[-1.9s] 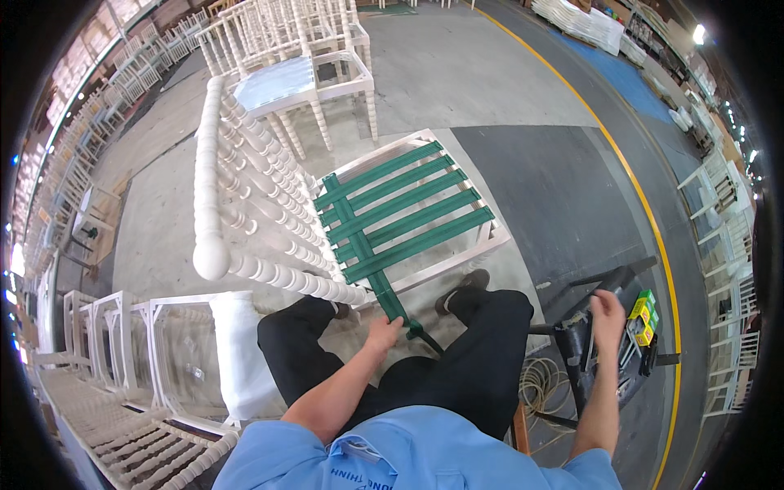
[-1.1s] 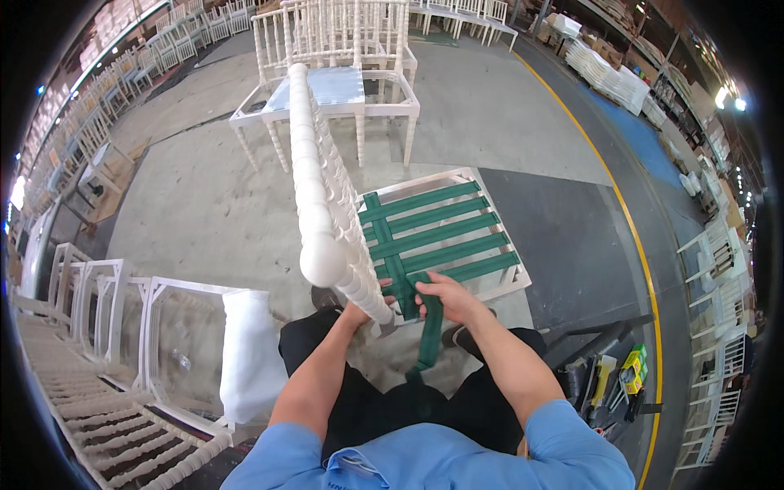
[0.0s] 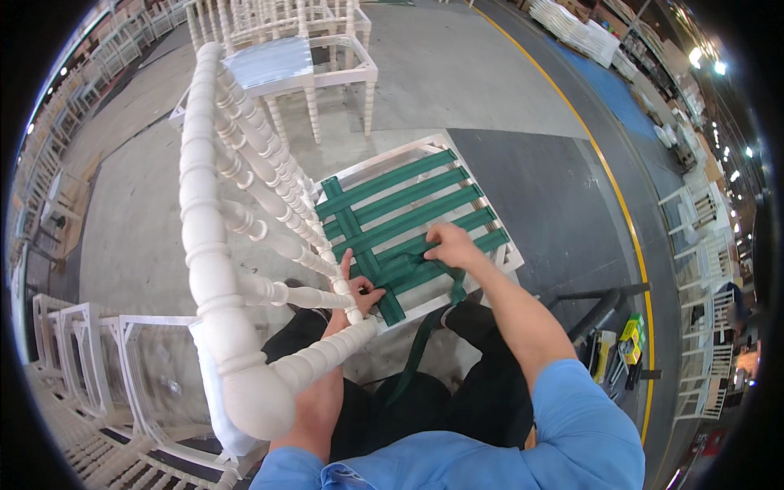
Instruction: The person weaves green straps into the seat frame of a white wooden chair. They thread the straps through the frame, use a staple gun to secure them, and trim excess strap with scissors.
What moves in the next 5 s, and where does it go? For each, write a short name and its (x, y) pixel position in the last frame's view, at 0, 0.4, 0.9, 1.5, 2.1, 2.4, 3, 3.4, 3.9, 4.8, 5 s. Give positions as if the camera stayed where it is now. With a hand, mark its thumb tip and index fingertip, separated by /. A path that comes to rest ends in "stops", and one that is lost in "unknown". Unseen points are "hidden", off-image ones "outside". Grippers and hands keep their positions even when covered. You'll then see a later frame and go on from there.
long green webbing strap: (431, 257) (453, 272) (451, 266) (460, 261) (408, 360) (408, 359) (457, 268) (454, 275) (461, 279) stops
yellow pneumatic staple gun: (603, 350) (603, 350) (601, 357) (478, 340) (444, 355) (439, 352) (542, 331) (627, 353) (606, 360) stops
left hand: (384, 293)/(373, 295) (379, 288)/(367, 287) (383, 287)/(370, 288) (398, 283)/(387, 284) (387, 291)/(377, 285) (387, 289)/(374, 281) (388, 285)/(361, 251) (376, 287)/(369, 279) (359, 344)/(357, 340) (410, 459)/(414, 444) (418, 458)/(423, 444)
right hand: (428, 253)/(431, 240) (619, 334)/(622, 335) (592, 362)/(598, 350) (459, 336)/(461, 335) (412, 330)/(420, 328) (405, 332)/(417, 328) (529, 322)/(528, 318) (624, 336)/(620, 339) (600, 356)/(600, 362) (589, 371)/(589, 365) (480, 429)/(476, 421)

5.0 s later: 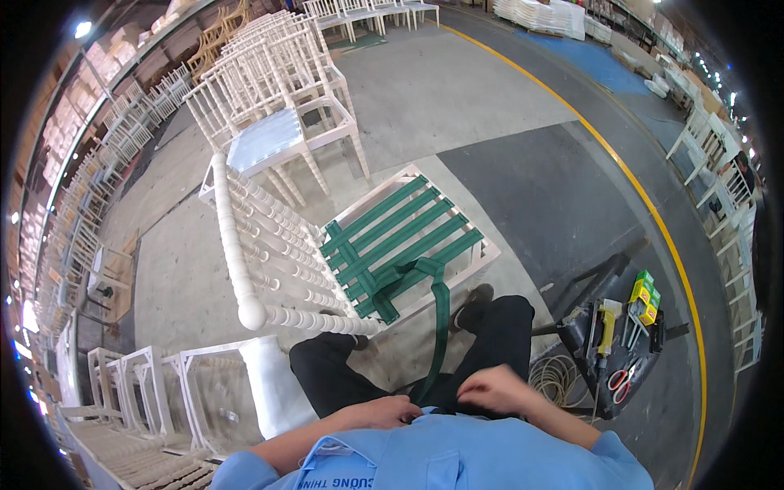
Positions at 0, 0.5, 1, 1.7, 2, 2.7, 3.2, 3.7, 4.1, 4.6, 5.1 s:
red-and-white-handled scissors: (622, 381) (622, 381) (622, 381) (622, 381) (622, 381) (622, 381) (622, 381) (622, 381) (622, 381) (638, 381) (445, 316)
left hand: (415, 430)/(423, 419) (418, 424)/(427, 413) (403, 427)/(408, 420) (385, 419)/(383, 415) (386, 422)/(385, 418) (424, 417)/(425, 414) (445, 417)/(449, 415) (382, 379)/(381, 384) (388, 357)/(388, 346) (383, 298)/(363, 282) (381, 288)/(381, 289)
right hand: (464, 398)/(461, 392) (468, 421)/(467, 412) (457, 420)/(454, 414) (453, 418)/(451, 414) (453, 422)/(452, 416) (499, 435)/(498, 431) (499, 443)/(499, 441) (601, 340)/(605, 335) (636, 343)/(641, 345) (635, 379)/(649, 372) (447, 332)/(445, 307)

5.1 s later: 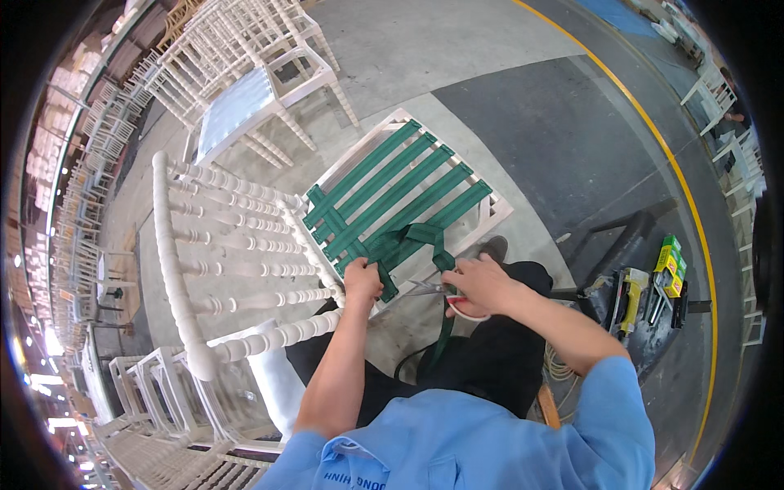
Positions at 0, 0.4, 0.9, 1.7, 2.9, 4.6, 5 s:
long green webbing strap: (437, 245) (419, 238) (431, 262) (412, 328) (398, 313) (427, 334) (438, 346)
red-and-white-handled scissors: (448, 296) (422, 289) (470, 300) (641, 348) stops
left hand: (374, 261)/(374, 261) (373, 268)/(376, 269) (369, 261)/(375, 239) (374, 344)/(377, 334) (334, 291)/(327, 252) (417, 305)/(432, 307) (436, 310)/(446, 315)
right hand: (452, 312)/(448, 282) (424, 295)/(412, 283) (471, 319)/(469, 292) (570, 249)/(576, 236) (404, 314)/(397, 309) (432, 367)/(428, 366) (459, 365)/(453, 355)

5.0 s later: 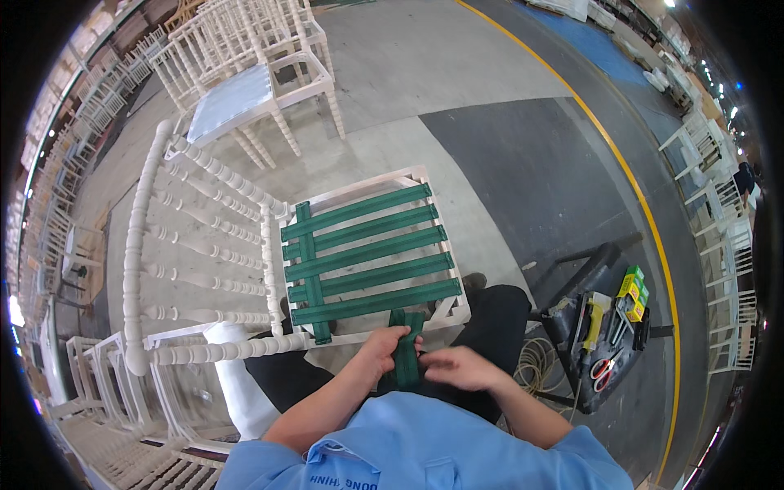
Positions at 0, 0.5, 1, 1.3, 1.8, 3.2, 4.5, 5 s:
long green webbing strap: (407, 355) (432, 317) (437, 308) (430, 305) (428, 298) (416, 275) stops
left hand: (406, 322)/(415, 327) (419, 302)/(427, 295) (434, 330)/(430, 311) (418, 269)/(424, 259) (403, 252)/(407, 252) (385, 208)/(386, 210) (394, 188)/(390, 188) (395, 195)/(390, 180)
right hand: (427, 373)/(421, 364) (434, 279)/(437, 275) (442, 260)/(444, 255) (424, 247)/(425, 241) (413, 236)/(418, 241) (398, 192)/(400, 187) (404, 191)/(402, 186) (397, 179)/(397, 175)

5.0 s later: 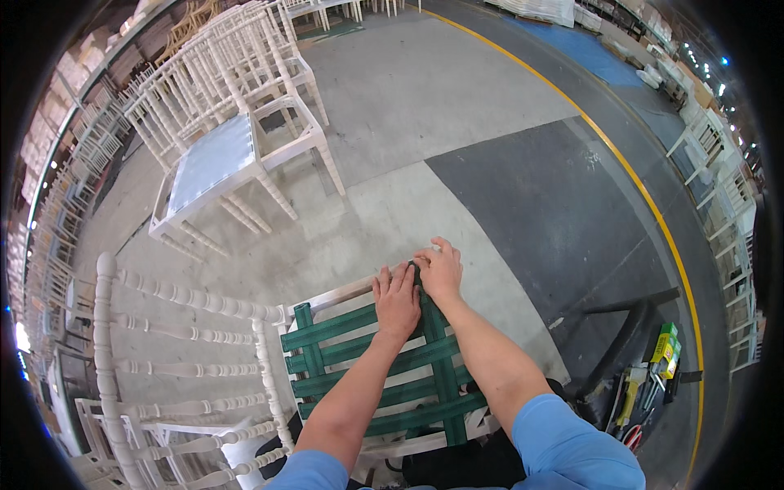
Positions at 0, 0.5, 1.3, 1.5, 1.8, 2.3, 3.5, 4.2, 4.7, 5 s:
long green webbing strap: (443, 374) (440, 377) (447, 377) (456, 371) (459, 369) (462, 372) (461, 370) (441, 387) stops
yellow pneumatic staple gun: (632, 391) (632, 391) (631, 372) (555, 314) (452, 261) (440, 267) (437, 267) (599, 352) (642, 385) (633, 425)
left hand: (417, 285)/(411, 265) (421, 289)/(410, 263) (425, 288)/(413, 261) (430, 288)/(418, 261) (430, 288)/(418, 261) (430, 289)/(419, 262) (418, 288)/(419, 272) (400, 352)/(399, 337) (411, 442)/(416, 437) (391, 426)/(402, 422)
right hand: (418, 261)/(418, 256) (568, 310)/(569, 302) (615, 376)/(623, 352) (540, 308)/(543, 297) (436, 255)/(442, 255) (422, 258)/(430, 260) (419, 265)/(425, 265) (584, 341)/(584, 340) (646, 376)/(645, 378) (637, 388)/(644, 380)

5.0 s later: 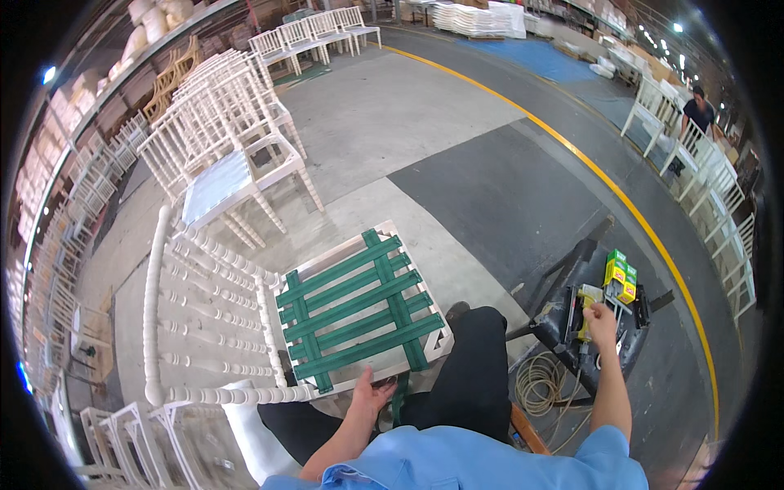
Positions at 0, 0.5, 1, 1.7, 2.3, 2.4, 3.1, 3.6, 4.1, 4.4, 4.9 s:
white wooden spindle-back chair with green webbing: (292, 333) (294, 329) (304, 332) (304, 332) (299, 327) (295, 330) (308, 309) (309, 324) stops
long green webbing strap: (404, 328) (404, 328) (404, 328) (419, 341) (421, 339) (419, 341) (425, 335) (416, 360) (421, 387) (422, 384) (417, 347)
left hand: (368, 361)/(380, 364) (370, 360)/(380, 360) (410, 359)/(403, 353) (427, 367)/(416, 356) (437, 353)/(411, 353) (433, 353)/(407, 354) (435, 354)/(410, 352) (422, 370)/(434, 375) (420, 347)/(429, 344) (422, 347)/(430, 344) (417, 333)/(425, 330)
right hand: (584, 309)/(592, 304) (538, 308)/(540, 293) (478, 357)/(473, 348) (424, 360)/(426, 368) (432, 359)/(442, 355) (441, 351)/(440, 359) (439, 344)/(432, 340) (437, 343)/(429, 341) (438, 338)/(429, 337) (438, 346)/(428, 347) (434, 370)/(437, 373)

